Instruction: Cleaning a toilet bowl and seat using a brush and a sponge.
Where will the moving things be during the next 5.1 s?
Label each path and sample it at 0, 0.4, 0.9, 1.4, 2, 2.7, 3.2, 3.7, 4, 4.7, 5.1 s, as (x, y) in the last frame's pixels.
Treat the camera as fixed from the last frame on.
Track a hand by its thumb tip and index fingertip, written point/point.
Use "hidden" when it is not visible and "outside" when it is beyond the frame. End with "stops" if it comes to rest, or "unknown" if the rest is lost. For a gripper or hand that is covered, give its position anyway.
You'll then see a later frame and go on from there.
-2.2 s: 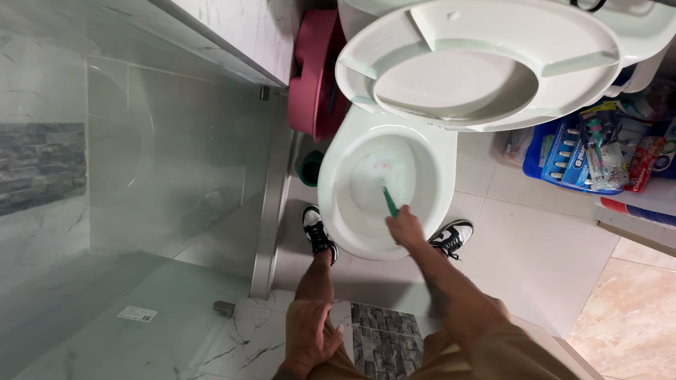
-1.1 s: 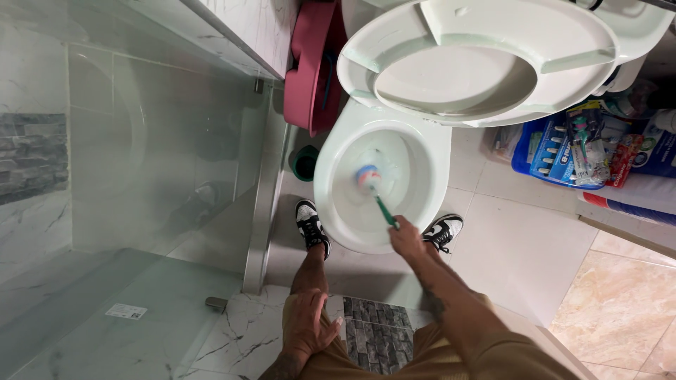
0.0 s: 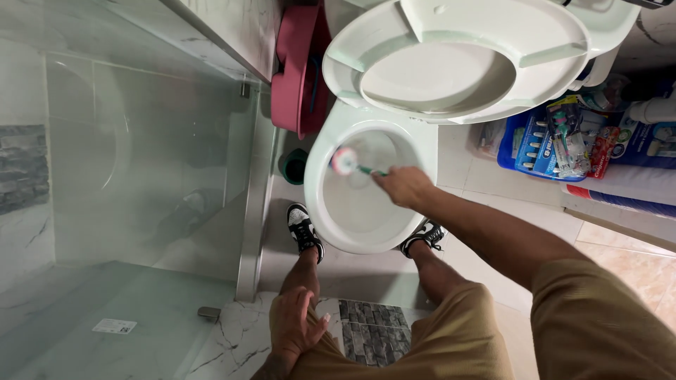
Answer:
green-handled toilet brush: (364, 170) (387, 228) (406, 169) (356, 193) (408, 197) (378, 151) (374, 152) (338, 213) (401, 159) (355, 197) (373, 242)
left hand: (326, 316)/(313, 295) (329, 316)/(315, 294) (331, 314)/(316, 296) (331, 319)/(318, 295) (330, 320)/(316, 300) (342, 338)/(325, 319) (328, 329)/(314, 309) (315, 319)/(305, 293) (315, 322)/(306, 293) (300, 338)/(295, 321) (306, 331)/(295, 305)
right hand: (392, 180)/(379, 171) (411, 239)/(404, 234) (418, 177)/(414, 181) (383, 214)/(370, 203) (422, 218)/(417, 209) (378, 155)/(382, 158) (371, 164)/(380, 168) (337, 232)/(344, 219) (406, 164)/(406, 165) (380, 217)/(374, 205) (403, 256)/(387, 241)

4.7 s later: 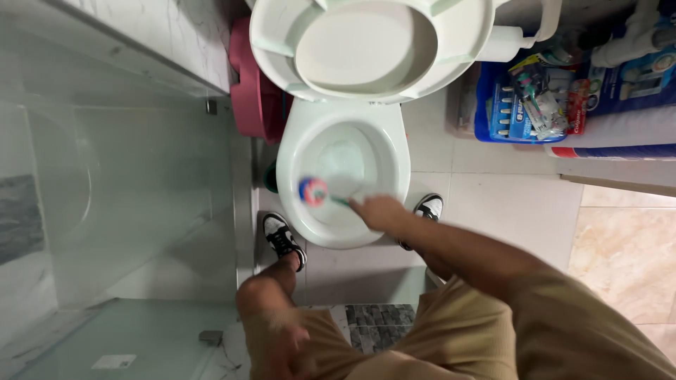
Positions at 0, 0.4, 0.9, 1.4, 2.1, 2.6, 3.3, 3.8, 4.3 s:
green-handled toilet brush: (338, 199) (365, 243) (376, 155) (355, 166) (348, 149) (365, 157) (390, 178) (381, 161) (387, 174)
left hand: (303, 355)/(297, 337) (303, 344)/(288, 316) (297, 321)/(281, 299) (299, 321)/(285, 300) (303, 327)/(289, 303) (304, 324)/(292, 299) (303, 328)/(292, 308) (300, 325)/(288, 306) (299, 327)/(286, 308)
right hand: (366, 215)/(360, 204) (397, 252)/(380, 240) (393, 175)/(399, 178) (351, 170)/(357, 175) (357, 162)/(358, 163) (367, 173)/(363, 165) (405, 197)/(397, 188) (410, 182)/(398, 174) (416, 198)/(403, 188)

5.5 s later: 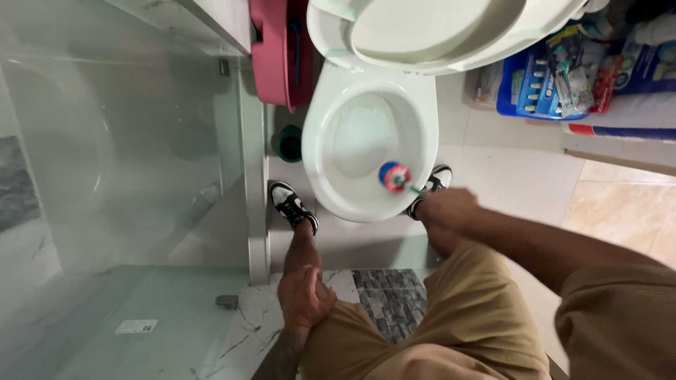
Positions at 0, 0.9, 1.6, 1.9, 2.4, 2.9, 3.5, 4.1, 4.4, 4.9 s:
green-handled toilet brush: (414, 190) (409, 201) (367, 203) (409, 129) (397, 157) (397, 169) (391, 156) (370, 161) (383, 196) (364, 194)
right hand: (429, 209)/(422, 201) (422, 222)/(411, 212) (391, 219)/(381, 202) (417, 134)/(415, 138) (410, 182)/(401, 166) (413, 193)/(408, 179) (400, 169)/(398, 161) (379, 184)/(377, 172) (404, 211)/(397, 197) (381, 203)/(375, 194)

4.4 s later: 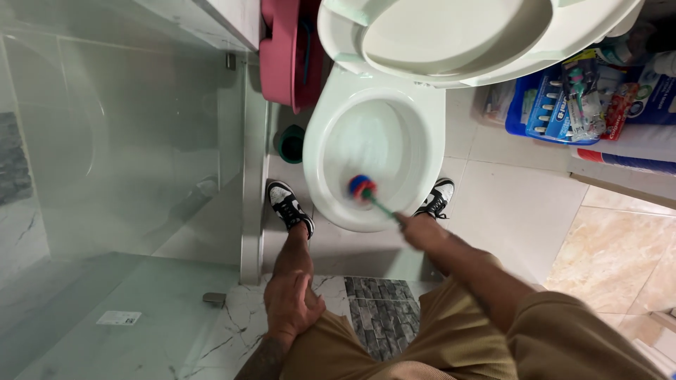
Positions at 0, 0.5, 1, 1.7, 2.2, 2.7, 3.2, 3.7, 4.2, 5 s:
green-handled toilet brush: (381, 207) (362, 205) (422, 164) (417, 125) (363, 141) (356, 134) (351, 138) (345, 168) (382, 191) (379, 204)
left hand: (322, 298)/(310, 276) (323, 298)/(311, 275) (326, 295)/(314, 275) (324, 296)/(312, 273) (320, 296)/(308, 276) (323, 297)/(312, 274) (324, 297)/(312, 273) (324, 299)/(313, 275) (327, 297)/(316, 273) (338, 282)/(328, 273)
right hand: (401, 225)/(396, 209) (379, 216)/(373, 206) (449, 186)/(431, 176) (442, 159)/(441, 153) (345, 161)/(351, 160) (344, 177)/(342, 172) (355, 164)/(360, 158) (339, 201)/(347, 195) (404, 218)/(403, 209) (398, 228)/(400, 216)

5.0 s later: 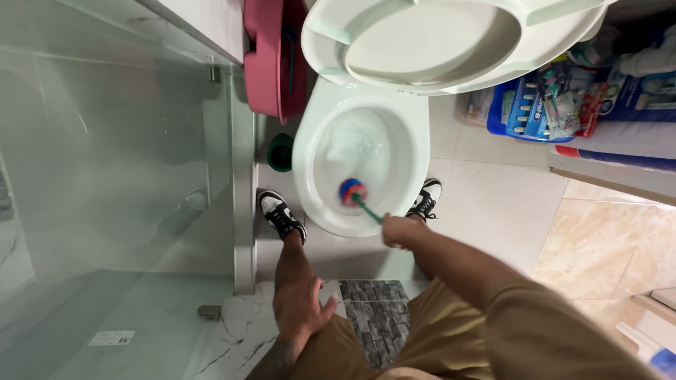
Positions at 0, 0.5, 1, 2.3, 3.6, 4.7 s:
green-handled toilet brush: (370, 210) (392, 135) (359, 163) (385, 197) (367, 132) (363, 141)
left hand: (334, 291)/(324, 283) (377, 144)/(397, 150) (372, 173)/(375, 176) (379, 219)/(365, 217) (372, 133)/(380, 144) (327, 296)/(315, 289)
right hand: (390, 232)/(391, 220) (397, 143)/(403, 152) (385, 203)/(384, 187) (443, 257)/(434, 256) (436, 233)/(428, 233) (361, 149)/(361, 150)

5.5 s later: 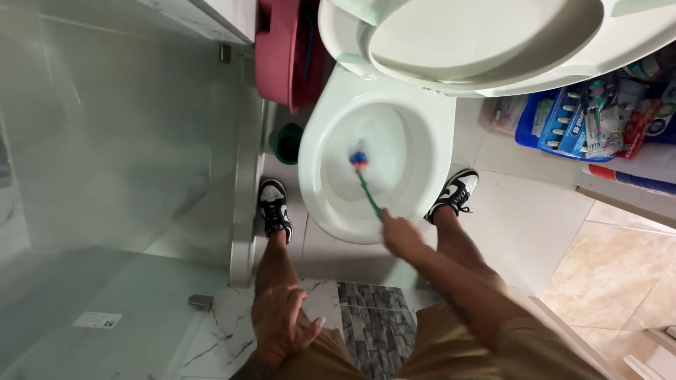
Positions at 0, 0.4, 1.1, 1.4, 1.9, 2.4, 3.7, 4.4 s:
green-handled toilet brush: (368, 191) (390, 140) (368, 199) (357, 210) (412, 150) (362, 171) (374, 158) (417, 202)
right hand: (389, 223)/(386, 212) (417, 156)/(407, 144) (381, 212)/(379, 201) (368, 225)/(366, 211) (444, 176)/(431, 157) (365, 198)/(362, 188) (383, 177)/(381, 165) (450, 228)/(431, 207)

